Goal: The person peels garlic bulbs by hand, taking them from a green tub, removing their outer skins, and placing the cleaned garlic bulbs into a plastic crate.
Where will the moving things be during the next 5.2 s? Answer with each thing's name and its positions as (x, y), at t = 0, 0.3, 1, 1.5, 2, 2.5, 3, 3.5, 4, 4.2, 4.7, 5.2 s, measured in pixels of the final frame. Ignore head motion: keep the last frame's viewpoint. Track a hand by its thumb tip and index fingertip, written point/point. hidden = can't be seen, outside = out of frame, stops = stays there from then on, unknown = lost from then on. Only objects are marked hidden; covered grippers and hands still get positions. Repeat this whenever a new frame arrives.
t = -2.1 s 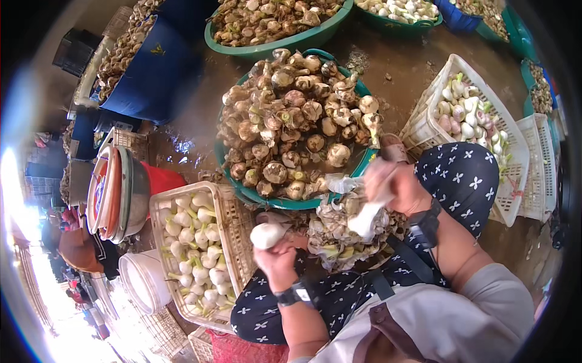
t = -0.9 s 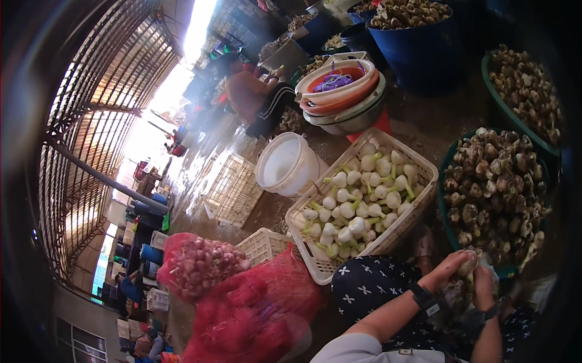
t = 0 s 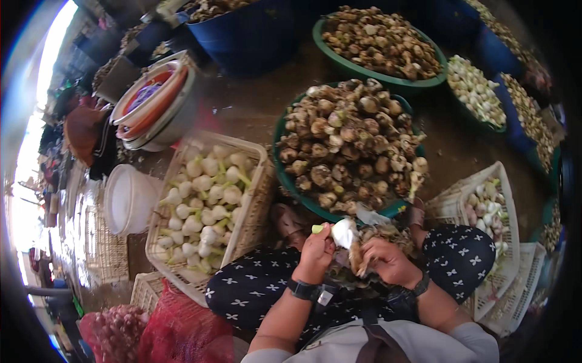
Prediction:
garlic bulb: (344, 233) (329, 224) (314, 234) (309, 244) (270, 232) hidden hidden hidden hidden hidden hidden hidden
garlic bulb: hidden hidden hidden hidden hidden (362, 206) (333, 231) (347, 237) (305, 221) (266, 217) hidden hidden
garlic bulb: hidden hidden hidden hidden hidden hidden hidden hidden (395, 185) (395, 185) (376, 199) (351, 217)
strip of garlic skin: hidden (421, 258) (396, 218) (353, 237) hidden hidden hidden hidden hidden hidden hidden hidden
strip of garlic skin: hidden hidden hidden hidden hidden hidden hidden hidden (392, 220) (370, 231) hidden hidden
left hand: (324, 221)/(334, 221) (317, 222)/(325, 221) (311, 223)/(322, 220) (303, 224)/(312, 224) (262, 220)/(267, 218) (320, 213)/(315, 208) (331, 220)/(334, 219) (349, 240)/(352, 219) (293, 211)/(307, 214) (254, 213)/(272, 214) (333, 216)/(331, 213) (322, 210)/(330, 208)
right hand: (367, 261)/(367, 262) (442, 230)/(437, 234) (428, 217)/(427, 216) (360, 253)/(357, 244) (330, 255)/(325, 240) (357, 214)/(364, 200) (341, 237)/(346, 237) (354, 221)/(351, 228) (421, 221)/(411, 218) (382, 238)/(379, 235) (369, 200)/(365, 187) (335, 236)/(339, 239)

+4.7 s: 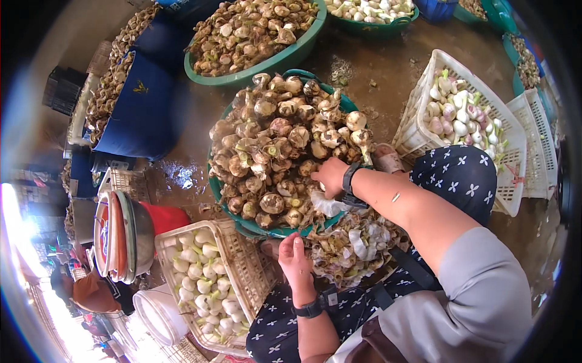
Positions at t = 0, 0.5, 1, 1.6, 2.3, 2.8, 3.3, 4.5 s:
garlic bulb: (314, 212) (296, 251) (311, 255) (276, 261) hidden hidden hidden hidden
garlic bulb: hidden hidden hidden hidden (333, 206) (316, 243) (324, 227) (491, 142)
left hand: (299, 237)/(297, 233) (283, 243)/(291, 233) (313, 245)/(307, 233) (266, 253)/(274, 248) (298, 230)/(300, 224) (316, 234)/(316, 229) (327, 248)/(323, 232) (293, 234)/(298, 232)
right hand: (330, 189)/(318, 178) (311, 255)/(319, 252) (317, 240)/(317, 235) (377, 190)/(366, 198) (324, 194)/(321, 176) (332, 244)/(338, 239) (326, 221)/(329, 226) (331, 167)/(342, 165)

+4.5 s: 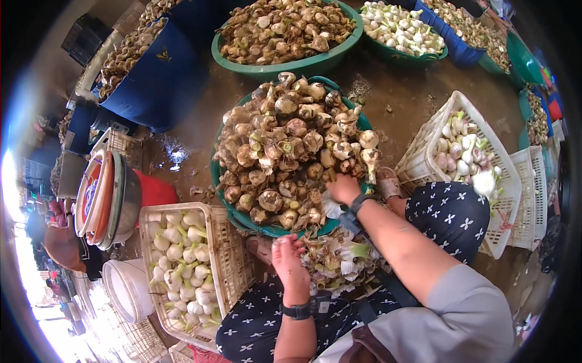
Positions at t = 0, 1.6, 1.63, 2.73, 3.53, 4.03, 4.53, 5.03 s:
garlic bulb: hidden hidden hidden (304, 241) (310, 250) (278, 246) (278, 261) (439, 212)
strip of garlic skin: hidden hidden hidden hidden hidden (324, 246) (345, 254) (345, 254)
left hand: (283, 237)/(288, 235) (289, 246)/(290, 239) (287, 245)/(291, 238) (296, 232)/(305, 234) (309, 257)/(306, 238) (265, 247)/(274, 241) (273, 252)/(276, 249) (280, 259)/(280, 254)
right hand: (328, 180)/(339, 180) (329, 277)/(325, 274) (333, 278)/(329, 274) (317, 251)/(324, 249) (316, 235)/(315, 242) (348, 239)/(337, 238) (311, 278)/(302, 267) (391, 161)/(358, 180)

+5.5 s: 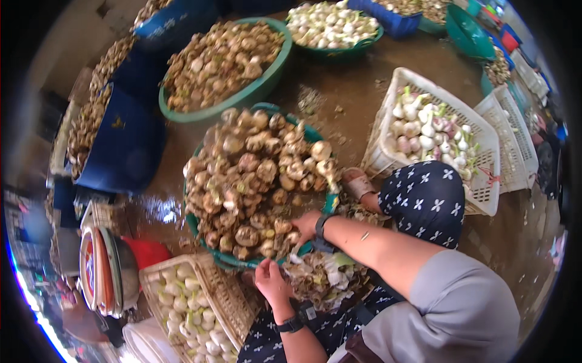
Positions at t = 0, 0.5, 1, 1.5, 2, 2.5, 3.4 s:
garlic bulb: hidden (289, 256) (293, 277) (304, 264) (336, 242) (274, 264) hidden
left hand: (274, 260)/(272, 258) (270, 259)/(282, 255) (278, 265)/(291, 264) (291, 254)/(304, 251) (332, 257)/(326, 237) (261, 267)/(274, 263) (287, 249)/(287, 246)
right hand: (303, 237)/(295, 222) (301, 253)/(286, 245) (307, 277)/(314, 270) (314, 260)/(321, 261) (328, 235)/(327, 240) (350, 257)/(345, 247) (303, 210)/(299, 203)

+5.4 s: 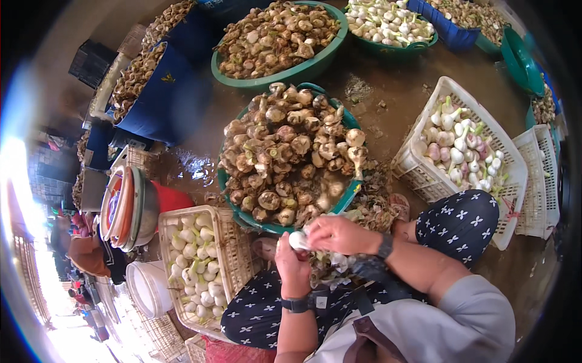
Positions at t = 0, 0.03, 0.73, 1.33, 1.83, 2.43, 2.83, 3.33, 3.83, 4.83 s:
garlic bulb: hidden hidden (325, 204) (304, 236) (323, 236) (202, 283) hidden hidden hidden hidden
garlic bulb: hidden hidden hidden hidden hidden hidden (318, 203) (307, 234) (320, 232) hidden
left hand: (282, 231)/(290, 235) (281, 232)/(288, 236) (283, 226)/(292, 225) (302, 229)/(303, 225) (314, 245)/(316, 228) (204, 292)/(214, 272) (276, 226)/(282, 224) (297, 223)/(307, 217) (319, 241)/(317, 225) (268, 222)/(277, 222)
right hand: (311, 238)/(305, 229) (322, 244)/(315, 236) (326, 193)/(329, 187) (319, 240)/(325, 240) (319, 223)/(319, 232) (350, 216)/(350, 216) (323, 204)/(331, 208) (317, 233)/(322, 238) (322, 219)/(322, 229) (318, 191)/(318, 194)

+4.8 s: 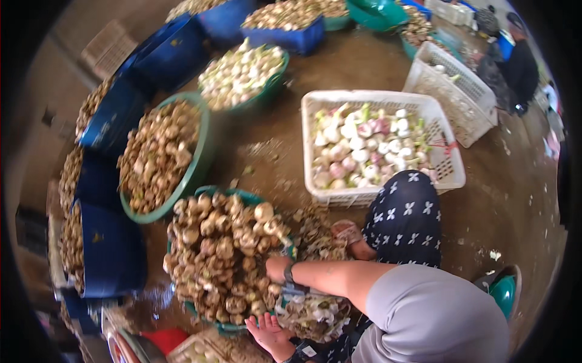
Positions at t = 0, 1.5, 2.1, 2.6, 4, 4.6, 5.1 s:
garlic bulb: hidden (289, 303) (263, 322) (267, 330) hidden hidden hidden
garlic bulb: hidden hidden hidden hidden (270, 299) (281, 308) (278, 308)
left hand: (245, 321)/(253, 315) (293, 307)/(286, 300) (252, 327)/(261, 320) (254, 326)/(261, 325) (258, 294)/(263, 291) (286, 304)/(279, 296) (277, 315)/(272, 311)
right hand: (271, 268)/(274, 269) (285, 295)/(289, 297) (304, 277)/(297, 276) (312, 305)/(308, 295) (285, 300)/(283, 297) (287, 301)/(291, 299) (288, 304)/(286, 307)

